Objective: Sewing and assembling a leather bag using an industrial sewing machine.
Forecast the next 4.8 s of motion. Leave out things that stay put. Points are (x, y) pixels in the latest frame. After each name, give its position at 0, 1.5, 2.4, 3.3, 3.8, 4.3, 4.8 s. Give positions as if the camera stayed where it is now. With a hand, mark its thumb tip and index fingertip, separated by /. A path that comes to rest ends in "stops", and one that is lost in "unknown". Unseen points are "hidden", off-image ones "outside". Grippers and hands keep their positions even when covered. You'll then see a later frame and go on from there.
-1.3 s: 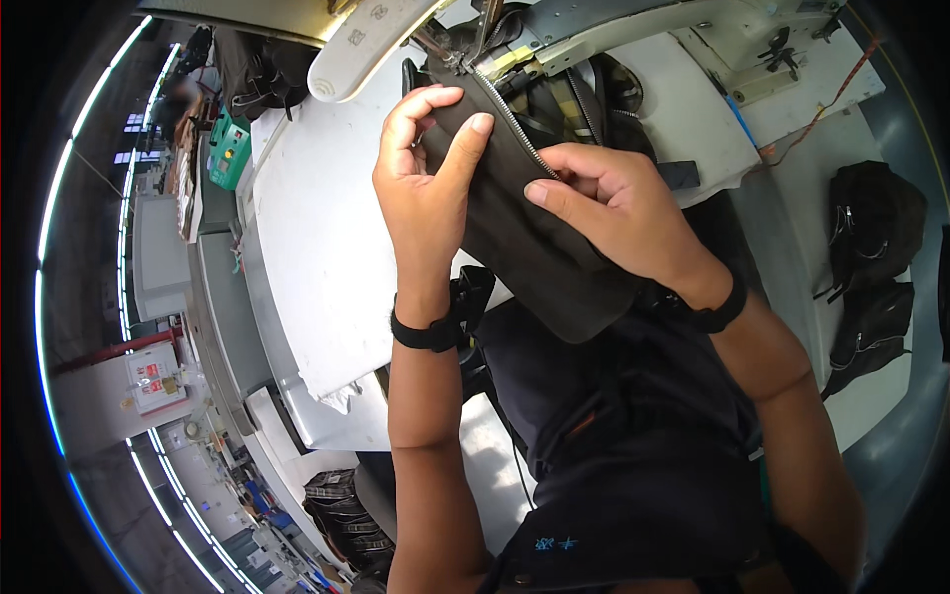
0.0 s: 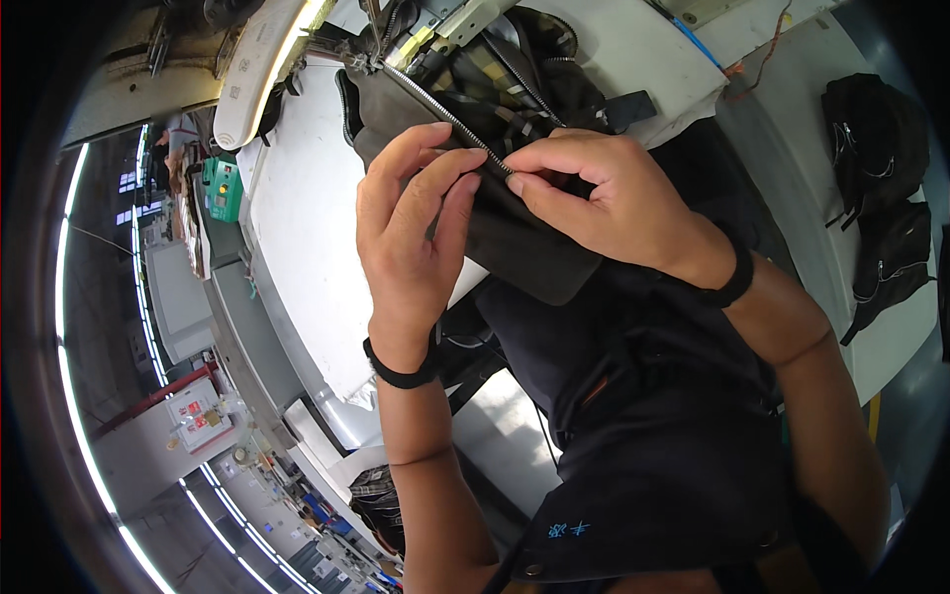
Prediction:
dark zippered leather bag: (497, 200) (485, 226) (458, 220) (437, 223) (423, 215) (419, 194) (399, 182)
left hand: (469, 179)/(473, 154) (473, 169)/(497, 139) (391, 141)/(373, 106) (387, 131)/(369, 91) (376, 111)/(358, 78) (367, 90)/(357, 90) (333, 78)/(338, 67)
right hand: (522, 188)/(512, 173) (523, 179)/(521, 156) (490, 184)/(505, 192) (479, 192)/(493, 213) (463, 157)/(481, 185) (431, 107)/(436, 133) (401, 77)/(415, 107)

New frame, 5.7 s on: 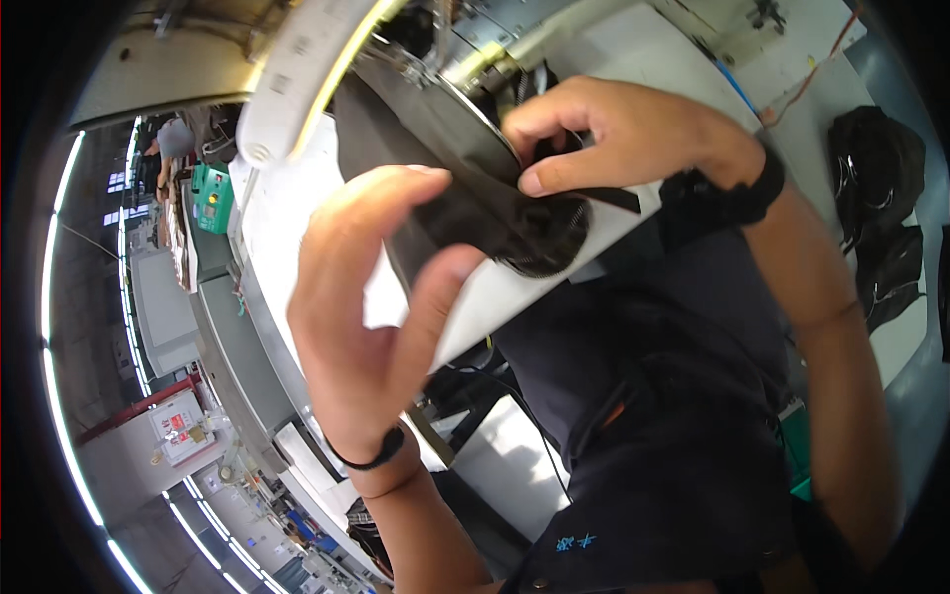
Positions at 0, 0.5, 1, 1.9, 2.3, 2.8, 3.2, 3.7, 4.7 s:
dark zippered leather bag: (463, 163) (483, 175) (478, 164) (503, 169) (491, 166) (487, 149) (484, 162) (493, 170) (491, 170)
left hand: (460, 247)/(421, 177) (468, 239)/(487, 211) (497, 246)/(489, 212) (520, 195)/(475, 121) (521, 196)/(453, 130) (518, 213)/(496, 150) (498, 174)/(448, 105) (489, 181)/(458, 113) (508, 193)/(466, 127)
right hand: (526, 187)/(533, 182) (561, 205)/(582, 163) (574, 208)/(584, 194) (570, 236)/(576, 205) (564, 226)/(579, 209) (563, 223)/(571, 212) (562, 223)/(569, 211) (553, 225)/(548, 227) (557, 236)/(551, 247)

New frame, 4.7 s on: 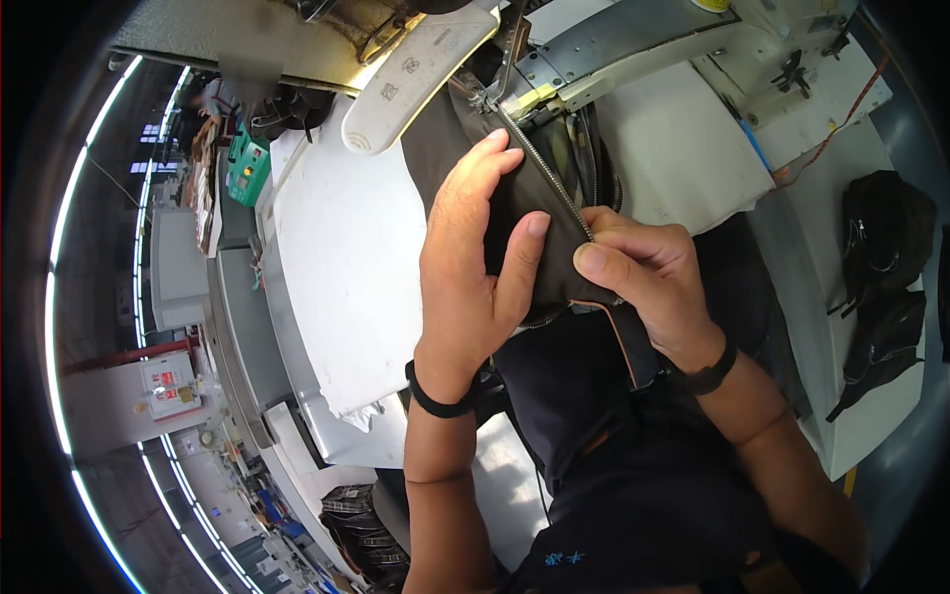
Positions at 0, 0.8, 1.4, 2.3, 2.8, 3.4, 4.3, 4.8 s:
dark zippered leather bag: (531, 193) (514, 170) (526, 181) (513, 169) (515, 173) (517, 173) (515, 190) (509, 188)
left hand: (542, 215)/(516, 153) (527, 188)/(502, 129) (537, 215)/(516, 156) (511, 193)/(505, 144) (506, 191)/(499, 144) (506, 189)/(504, 143) (500, 174)/(503, 136) (488, 166)/(499, 138)
right hand: (579, 259)/(571, 268) (563, 218)/(557, 231) (561, 225)/(562, 231) (546, 185)/(537, 193) (540, 190)/(534, 189) (541, 193)/(533, 191) (529, 162)/(524, 170) (523, 144)/(512, 161)

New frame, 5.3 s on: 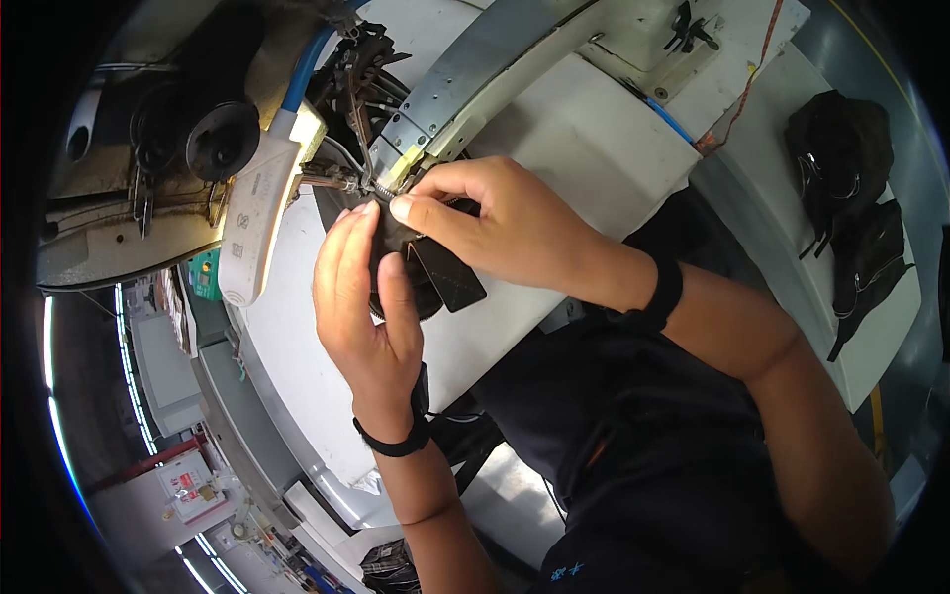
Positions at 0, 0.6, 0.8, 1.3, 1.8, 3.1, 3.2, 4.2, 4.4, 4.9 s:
dark zippered leather bag: (404, 245) (407, 240) (394, 240) (411, 227) (361, 223) (417, 215) (419, 213) (422, 211) (420, 213) (426, 205)
left hand: (397, 254)/(375, 212) (426, 249)/(386, 207) (430, 250)/(377, 210) (430, 247)/(388, 207) (423, 245)/(403, 215) (390, 222)/(372, 215) (395, 212)/(375, 210) (386, 201)/(375, 193) (391, 202)/(377, 195) (396, 199)/(383, 191)
right hand: (409, 216)/(432, 228) (415, 222)/(415, 233) (418, 232)/(406, 229) (430, 217)/(425, 205) (420, 228)/(409, 213) (459, 208)/(446, 182) (456, 203)/(445, 181) (379, 145)/(381, 133) (372, 130)/(377, 147) (484, 169)/(480, 134)

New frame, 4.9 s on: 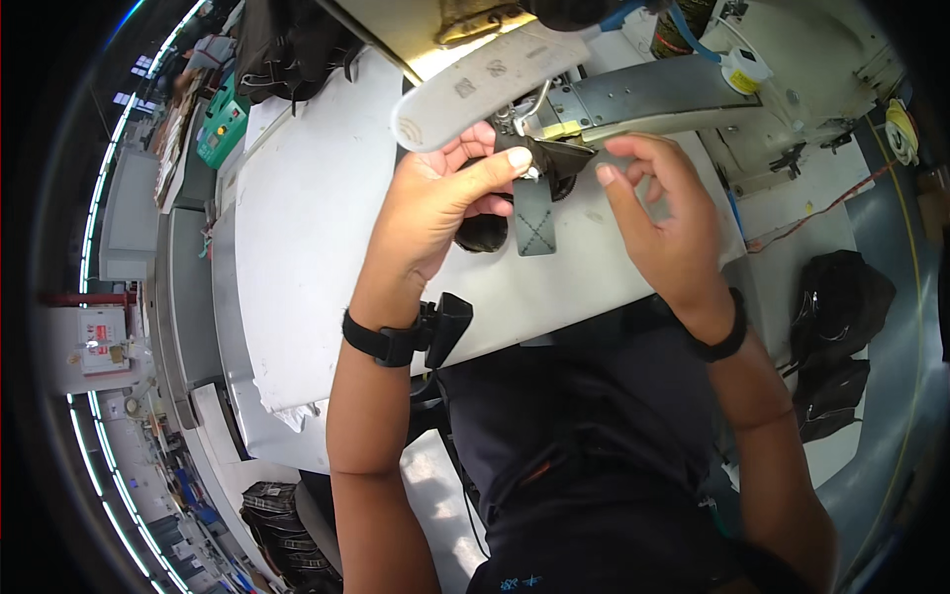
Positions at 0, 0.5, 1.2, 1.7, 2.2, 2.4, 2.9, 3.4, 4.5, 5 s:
dark zippered leather bag: (537, 175) (514, 174) (518, 184) (546, 185) (545, 181) (547, 181) (548, 176) (541, 178) (518, 166) (519, 162)
left hand: (517, 154)/(501, 140) (503, 139)/(487, 134) (513, 154)/(492, 143) (538, 154)/(512, 151) (533, 146)/(511, 144) (532, 144)/(510, 144) (522, 140)/(501, 145) (498, 148)/(493, 140) (484, 136)/(481, 122) (484, 133)/(478, 119)
right hand: (605, 174)/(618, 146) (579, 165)/(570, 122) (555, 173)/(561, 177) (551, 124)/(593, 127) (543, 119)/(595, 126) (542, 116)/(594, 124) (546, 111)/(594, 125) (545, 112)/(585, 124) (542, 163)/(556, 164) (547, 145)/(575, 152)

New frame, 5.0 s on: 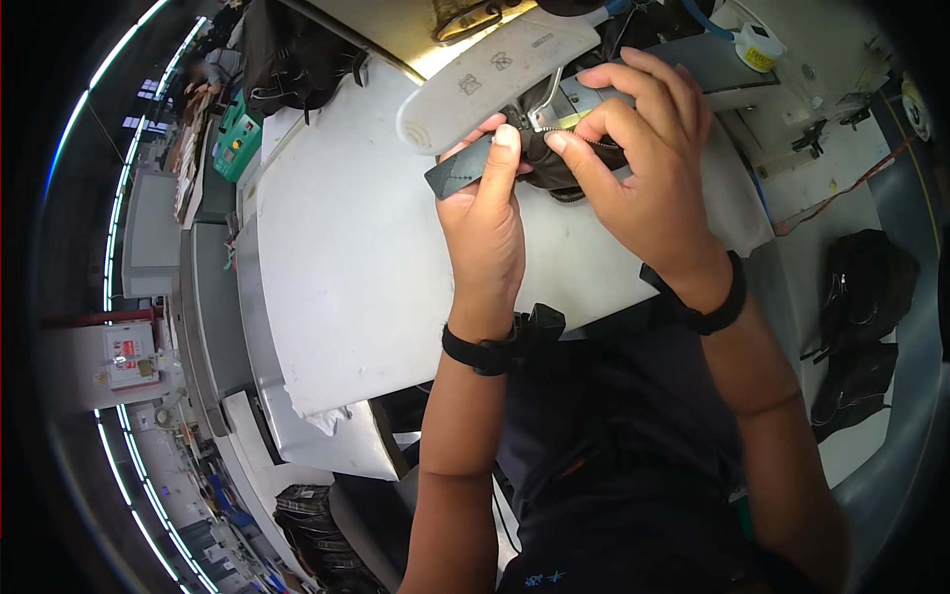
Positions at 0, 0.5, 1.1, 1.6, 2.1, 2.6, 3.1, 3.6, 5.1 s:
dark zippered leather bag: (537, 156) (542, 157) (539, 151) (536, 148) (534, 143) (533, 148) (524, 143) (539, 143) (529, 139)
left hand: (499, 128)/(493, 114) (500, 128)/(498, 115) (492, 122)/(506, 110) (489, 118)/(510, 109) (485, 112)/(510, 103) (488, 135)/(494, 114) (484, 135)/(490, 117) (499, 129)/(495, 106) (481, 105)/(503, 80)
right hand: (564, 137)/(595, 142) (566, 129)/(602, 138) (566, 118)/(598, 128) (565, 111)/(596, 127) (558, 104)/(584, 112) (557, 107)/(582, 116) (554, 109)/(579, 113) (560, 108)/(581, 108) (572, 154)/(578, 144)

